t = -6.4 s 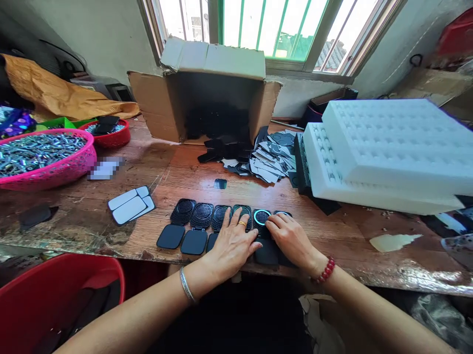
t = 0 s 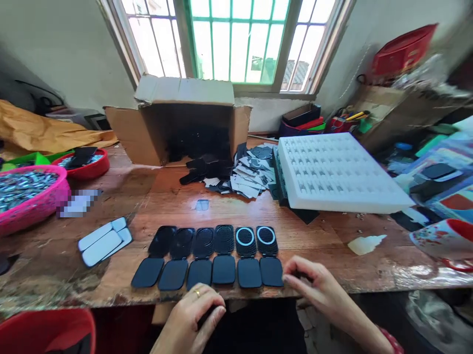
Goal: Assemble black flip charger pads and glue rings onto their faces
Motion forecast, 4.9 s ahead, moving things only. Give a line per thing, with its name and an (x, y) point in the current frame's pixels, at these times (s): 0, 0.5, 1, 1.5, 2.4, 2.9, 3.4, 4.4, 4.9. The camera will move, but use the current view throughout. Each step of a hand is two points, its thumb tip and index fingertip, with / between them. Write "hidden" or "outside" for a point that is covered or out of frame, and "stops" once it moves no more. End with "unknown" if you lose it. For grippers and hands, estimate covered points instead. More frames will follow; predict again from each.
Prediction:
thin silver ring: hidden hidden (298, 182) (222, 233) (224, 237) stops
left hand: (223, 308)/(223, 315) (223, 270)/(225, 256) (224, 271)/(228, 254) (228, 272)/(228, 252) (227, 269)/(228, 253) (209, 266)/(211, 250) (206, 273)/(206, 252) stops
right hand: (283, 279)/(287, 288) (311, 181)/(312, 186) (298, 182)/(299, 185) (232, 238)/(225, 244) (287, 195)/(286, 199) (313, 189)/(317, 190) unknown

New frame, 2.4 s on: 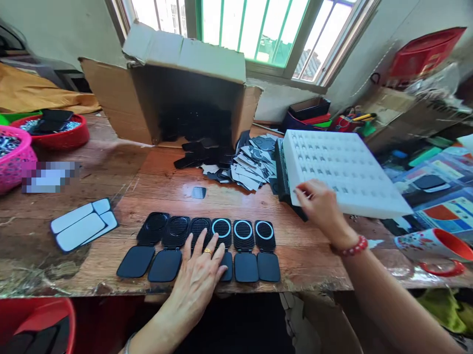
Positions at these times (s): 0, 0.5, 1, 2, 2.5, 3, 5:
left hand: (222, 262)/(224, 246) (204, 259)/(207, 243) (200, 265)/(201, 244) (202, 266)/(201, 243) (201, 263)/(201, 244) (197, 255)/(201, 246) (177, 254)/(177, 241)
right hand: (294, 192)/(292, 197) (318, 188)/(322, 190) unknown

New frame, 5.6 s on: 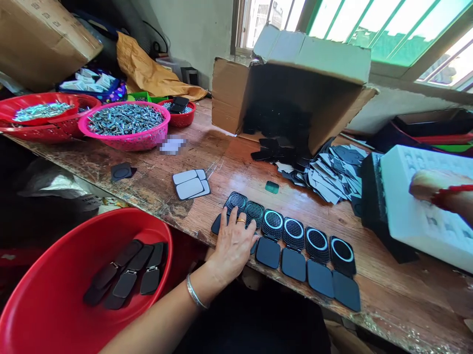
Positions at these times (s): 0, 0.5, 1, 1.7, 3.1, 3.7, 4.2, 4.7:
thin silver ring: hidden (341, 176) (263, 199) (253, 210) stops
thin silver ring: hidden hidden hidden hidden (419, 178) (238, 189) (235, 199) (237, 200)
left hand: (256, 235)/(254, 223) (254, 230)/(255, 221) (256, 234)/(255, 221) (256, 232)/(256, 220) (236, 222)/(237, 208) (231, 223)/(232, 213) (231, 220)/(232, 209) (233, 218)/(234, 205)

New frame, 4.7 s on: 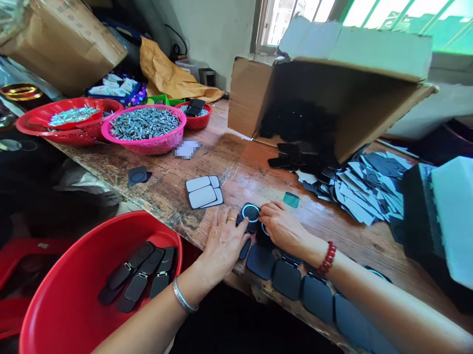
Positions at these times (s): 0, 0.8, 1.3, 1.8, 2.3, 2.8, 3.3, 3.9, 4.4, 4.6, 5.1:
sticker backing sheet: hidden hidden hidden hidden hidden (343, 201) (314, 260) (308, 276) (287, 246) (295, 238) (295, 257)
black pad sticker with circle: hidden hidden hidden hidden hidden (355, 195) (321, 244) (314, 251) (362, 207) (253, 279) (251, 282)
black pad sticker with circle: hidden hidden hidden hidden hidden (330, 207) (310, 281) (306, 292) (285, 263) (299, 255) (303, 274)
left hand: (246, 234)/(248, 219) (214, 206)/(211, 196) (215, 206)/(214, 198) (215, 207)/(212, 198) (213, 205)/(208, 197) (213, 205)/(207, 195) (306, 262)/(292, 247) (305, 270)/(297, 259) (280, 248)/(269, 242) (284, 247)/(270, 245) (303, 258)/(296, 244)
right hand: (264, 222)/(260, 228) (274, 346)/(267, 329) unknown

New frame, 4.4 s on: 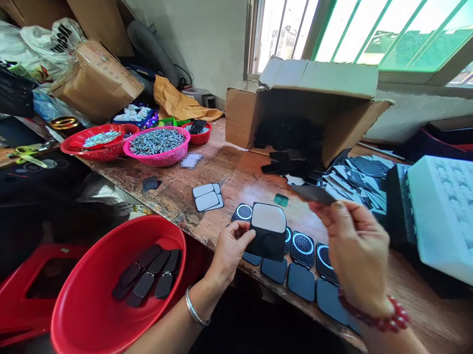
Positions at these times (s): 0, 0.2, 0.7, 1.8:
sticker backing sheet: (267, 231) (273, 225) (271, 238) (209, 197)
black pad sticker with circle: (314, 194) (232, 245) (235, 255) (184, 208)
black pad sticker with circle: (265, 245) (276, 238) (276, 250) (271, 254)
left hand: (260, 232)/(254, 230) (264, 232)/(254, 232) (273, 235)/(272, 227) (214, 189)/(211, 188)
right hand: (328, 206)/(320, 206) (252, 262)/(240, 257) (289, 243)/(283, 235) (294, 260)/(292, 258)

